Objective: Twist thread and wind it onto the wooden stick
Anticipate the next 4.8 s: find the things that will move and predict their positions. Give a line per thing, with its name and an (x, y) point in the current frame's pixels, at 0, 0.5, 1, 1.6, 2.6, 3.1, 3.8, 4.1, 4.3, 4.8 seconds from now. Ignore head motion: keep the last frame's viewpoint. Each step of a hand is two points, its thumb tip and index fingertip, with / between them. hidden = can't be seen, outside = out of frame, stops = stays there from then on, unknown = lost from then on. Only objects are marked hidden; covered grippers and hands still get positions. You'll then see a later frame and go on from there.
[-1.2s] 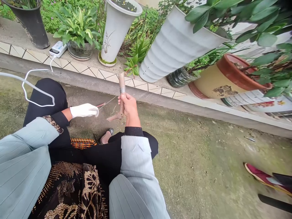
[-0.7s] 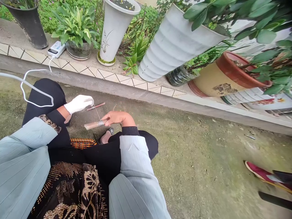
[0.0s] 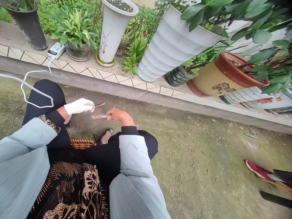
hooked wooden winding stick: (105, 116) (111, 98) (103, 105) (102, 125) (105, 102) (100, 122) (102, 117) (110, 99) (107, 106) (106, 104)
thin whitish thread: (93, 109) (97, 111) (96, 110) (95, 112) (95, 109) (95, 114) (94, 111) (97, 114) stops
left hand: (94, 108)/(93, 112) (98, 113)/(96, 117) (97, 109)/(96, 113) (96, 111)/(94, 114) (96, 109)/(95, 112) (97, 115)/(94, 117) (96, 110)/(95, 114) (98, 116)/(96, 120) (97, 118)/(94, 121) (98, 115)/(96, 119)
right hand: (108, 119)/(106, 119) (108, 103)/(107, 102) (104, 113)/(101, 110) (107, 127)/(104, 126) (105, 108)/(101, 106) (104, 126)/(100, 125) (105, 122)/(100, 119) (108, 103)/(107, 101) (108, 111)/(107, 109) (106, 108)/(103, 107)

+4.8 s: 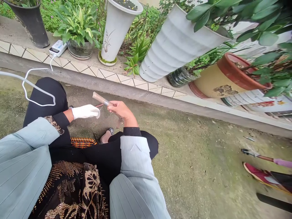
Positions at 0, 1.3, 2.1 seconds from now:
hooked wooden winding stick: (107, 103) (101, 124) (101, 97)
thin whitish thread: (98, 114) (96, 110) (94, 104)
left hand: (100, 114)/(97, 118) (96, 109)/(95, 112) (96, 100)/(99, 103)
right hand: (108, 108)/(105, 106) (106, 126)/(102, 124) (99, 102)/(98, 100)

